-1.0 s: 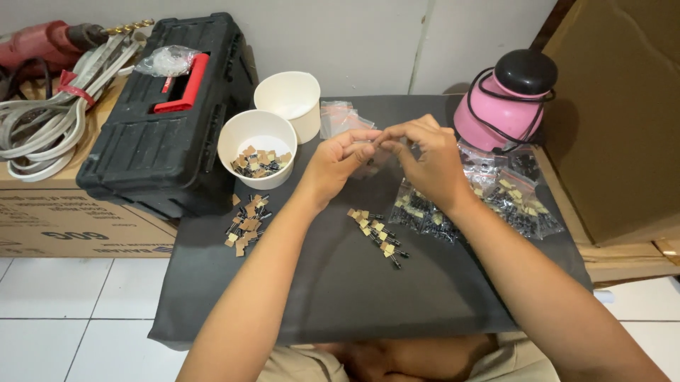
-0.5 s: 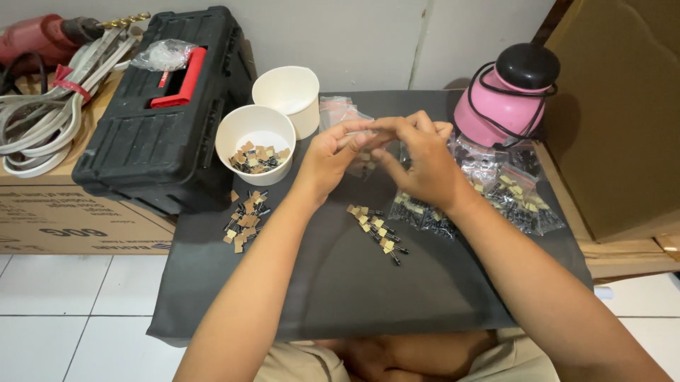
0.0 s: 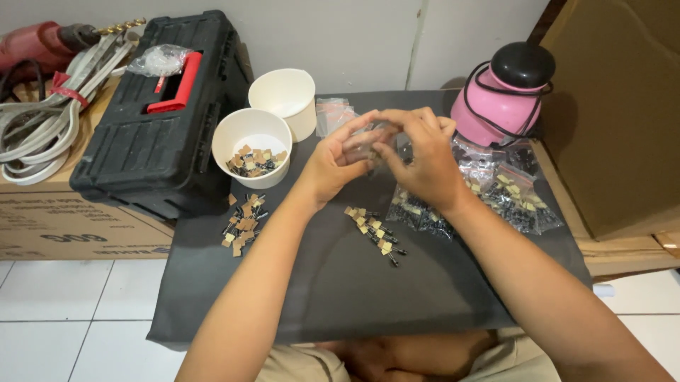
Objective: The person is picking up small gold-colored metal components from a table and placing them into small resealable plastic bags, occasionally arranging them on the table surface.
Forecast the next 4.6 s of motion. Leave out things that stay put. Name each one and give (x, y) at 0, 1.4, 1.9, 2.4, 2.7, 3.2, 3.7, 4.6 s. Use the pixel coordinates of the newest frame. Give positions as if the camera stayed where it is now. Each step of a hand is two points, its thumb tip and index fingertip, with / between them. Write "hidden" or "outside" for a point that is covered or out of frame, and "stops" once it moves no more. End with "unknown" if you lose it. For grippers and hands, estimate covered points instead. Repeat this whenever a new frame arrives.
small clear resealable plastic bag: (368, 150) (364, 154) (350, 148) (350, 147) (354, 149) (362, 160) stops
small gold and black component: (365, 212) (365, 212) (365, 212) (381, 157) (391, 121) hidden hidden hidden
left hand: (377, 166)/(374, 113) (355, 132)/(376, 127) (357, 134)/(358, 121) (362, 141)/(352, 122) (367, 145)/(358, 124) (380, 156)/(373, 131) (377, 153)/(373, 129) (367, 157)/(368, 118)
right hand: (377, 146)/(378, 116) (372, 144)/(379, 113) (362, 207)/(354, 202) (365, 209)/(359, 200) (402, 117)/(410, 102) (374, 138)/(378, 133) (374, 145)/(376, 141) (376, 141)/(379, 139)

